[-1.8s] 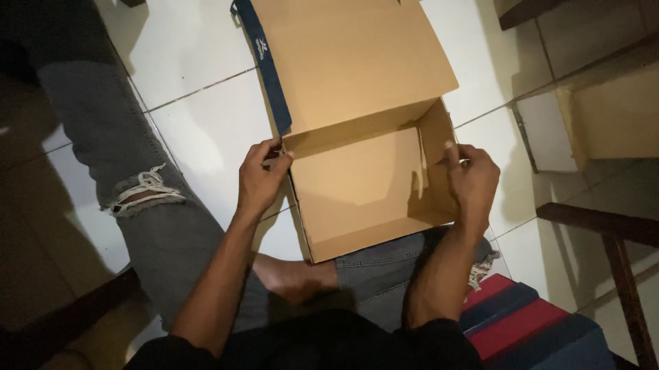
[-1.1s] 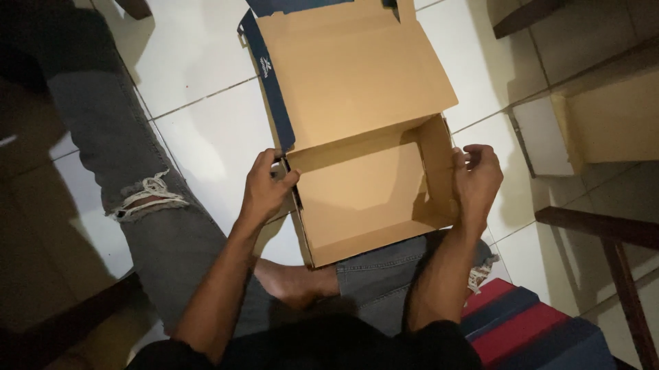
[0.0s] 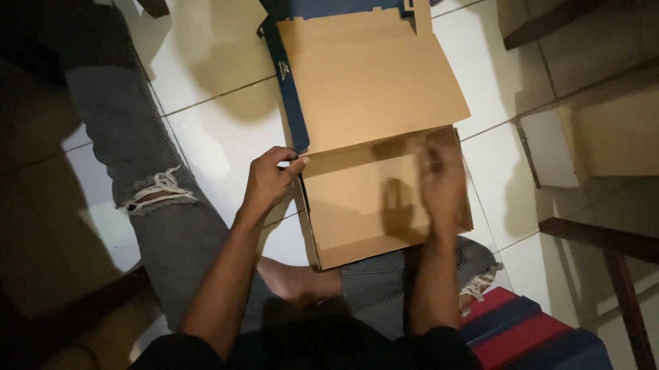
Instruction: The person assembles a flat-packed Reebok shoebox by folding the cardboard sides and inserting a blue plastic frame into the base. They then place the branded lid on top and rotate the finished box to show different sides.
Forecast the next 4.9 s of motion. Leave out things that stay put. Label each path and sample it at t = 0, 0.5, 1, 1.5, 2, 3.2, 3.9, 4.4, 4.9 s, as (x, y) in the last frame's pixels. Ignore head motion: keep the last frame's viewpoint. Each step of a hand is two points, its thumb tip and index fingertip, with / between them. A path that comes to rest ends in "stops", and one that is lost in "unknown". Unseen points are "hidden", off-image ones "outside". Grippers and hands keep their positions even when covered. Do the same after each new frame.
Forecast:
left hand: (306, 160)/(298, 158) (310, 160)/(299, 156) (305, 177)/(295, 162) (298, 180)/(292, 158) (290, 181)/(289, 155) (297, 177)/(293, 157) (299, 177)/(298, 160) stops
right hand: (423, 153)/(428, 143) (309, 192)/(309, 172) (314, 188)/(309, 172) (316, 188)/(310, 173) (316, 188)/(310, 171) (315, 187)/(309, 170) (316, 186)/(309, 169) (318, 184)/(311, 165) (320, 182)/(313, 167)

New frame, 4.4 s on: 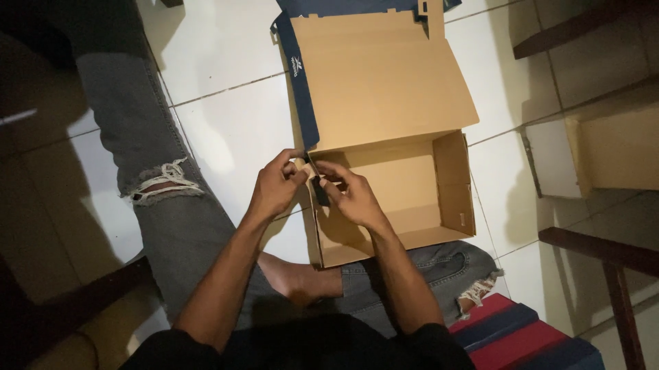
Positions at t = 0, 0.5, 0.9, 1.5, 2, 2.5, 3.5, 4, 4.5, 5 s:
navy and brown cardboard Reebok shoebox: (386, 141) (387, 141) (387, 141) (388, 140) (388, 140) (388, 140) (357, 125) (352, 124) stops
left hand: (305, 175)/(304, 159) (308, 172)/(310, 162) (309, 172)/(303, 161) (305, 172)/(299, 150) (309, 173)/(301, 156) (317, 173)/(306, 161) (271, 130)/(271, 125) (281, 113)/(266, 93) (427, 199)/(418, 173) (420, 195)/(415, 170)
right hand: (323, 182)/(318, 162) (325, 179)/(319, 164) (324, 182)/(319, 164) (321, 187)/(317, 166) (321, 183)/(316, 166) (317, 190)/(316, 168) (448, 167)/(450, 164) (415, 176)/(424, 163) (417, 178)/(420, 167) (416, 176)/(418, 167)

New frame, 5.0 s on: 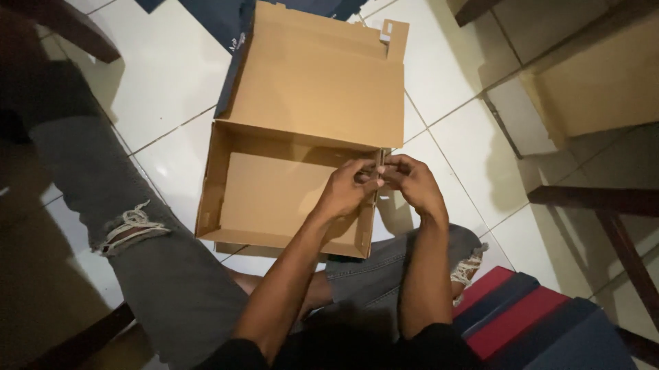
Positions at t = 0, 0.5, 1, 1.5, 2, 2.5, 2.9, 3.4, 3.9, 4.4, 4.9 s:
left hand: (384, 187)/(377, 163) (375, 181)/(376, 161) (372, 179)/(375, 161) (372, 180)/(374, 162) (379, 181)/(376, 158) (381, 185)/(377, 157) (380, 185)/(374, 158) (382, 188)/(371, 159) (377, 201)/(370, 202) (379, 208)/(375, 205) (388, 201)/(383, 203)
right hand: (378, 169)/(381, 160) (386, 171)/(388, 158) (393, 174)/(397, 154) (390, 173)/(393, 154) (391, 175)/(390, 157) (383, 174)/(383, 157) (378, 169)/(381, 158) (377, 169)/(380, 157) (377, 168)/(381, 160) (374, 165)/(382, 164) (384, 161)/(389, 165)

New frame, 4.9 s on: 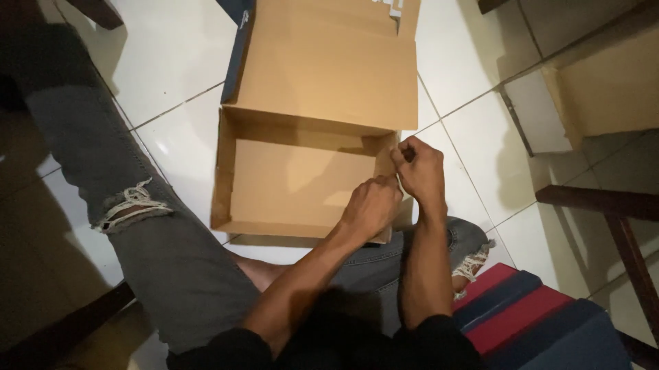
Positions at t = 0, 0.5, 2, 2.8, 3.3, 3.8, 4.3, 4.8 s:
navy and brown cardboard Reebok shoebox: (311, 118) (318, 118) (338, 118) (340, 50) (353, 48) (378, 60) (376, 75) (371, 71)
left hand: (396, 191)/(389, 193) (361, 170)/(363, 163) (251, 122)/(253, 114) (326, 155)/(323, 166) (321, 159)/(324, 167) (262, 159)/(255, 151) (305, 205)/(307, 199) (325, 218)/(324, 212)
right hand: (394, 150)/(399, 155) (389, 160)/(407, 154) (436, 122)/(446, 109) (357, 157)/(362, 134) (378, 137)/(388, 147) (423, 137)/(431, 117) (433, 131)/(449, 118) (422, 144)/(419, 139)

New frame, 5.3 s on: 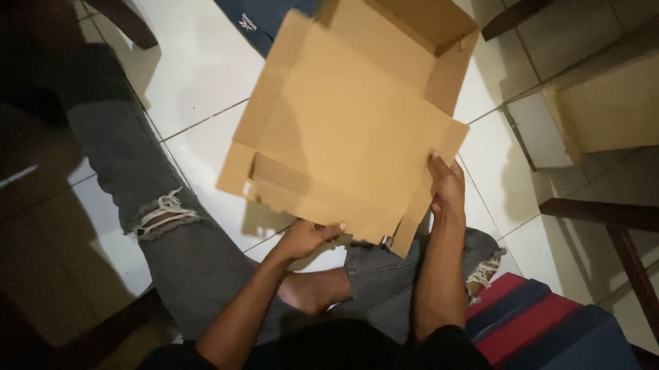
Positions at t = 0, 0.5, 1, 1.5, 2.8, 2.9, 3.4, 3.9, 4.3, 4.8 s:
navy and brown cardboard Reebok shoebox: (381, 70) (362, 77) (353, 75) (350, 71) (357, 70) (357, 69) (356, 71) (356, 70) (353, 69) (342, 62)
left hand: (343, 229)/(339, 228) (346, 224)/(344, 230) (284, 190)/(273, 187) (258, 197)/(233, 170) (280, 183)/(271, 189) (282, 181)/(274, 190) (285, 180)/(263, 183) (281, 163)/(261, 170) (273, 188)/(256, 200) (366, 213)/(366, 217)
right hand: (432, 151)/(432, 142) (410, 183)/(412, 162) (418, 169)/(415, 165) (401, 183)/(408, 186) (415, 208)/(416, 195) (425, 210)/(424, 203) (425, 202)/(426, 186) (399, 196)/(412, 190) (395, 191)/(400, 186) (383, 199)/(386, 179)

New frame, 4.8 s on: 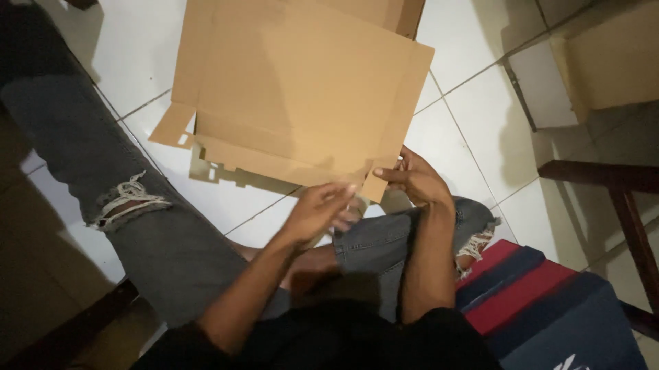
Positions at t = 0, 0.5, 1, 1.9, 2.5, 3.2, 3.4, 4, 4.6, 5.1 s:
navy and brown cardboard Reebok shoebox: (319, 10) (315, 13) (316, 13) (316, 13) (314, 15) (315, 13) (317, 13) (321, 16) (336, 6) (335, 7)
left hand: (354, 188)/(355, 191) (357, 185)/(360, 187) (359, 183)/(356, 179) (365, 186)/(360, 179) (362, 184)/(362, 185) (361, 197)/(359, 196) (363, 191)/(363, 195) (359, 185)/(359, 178) (265, 160)/(233, 153) (251, 150)/(219, 141)
right hand: (373, 171)/(376, 148) (370, 171)/(374, 144) (370, 169)/(376, 146) (365, 177)/(377, 147) (368, 180)/(377, 148) (373, 181)/(379, 146) (373, 181)/(381, 141) (395, 168)/(406, 135) (421, 147)/(434, 128) (421, 147)/(435, 129)

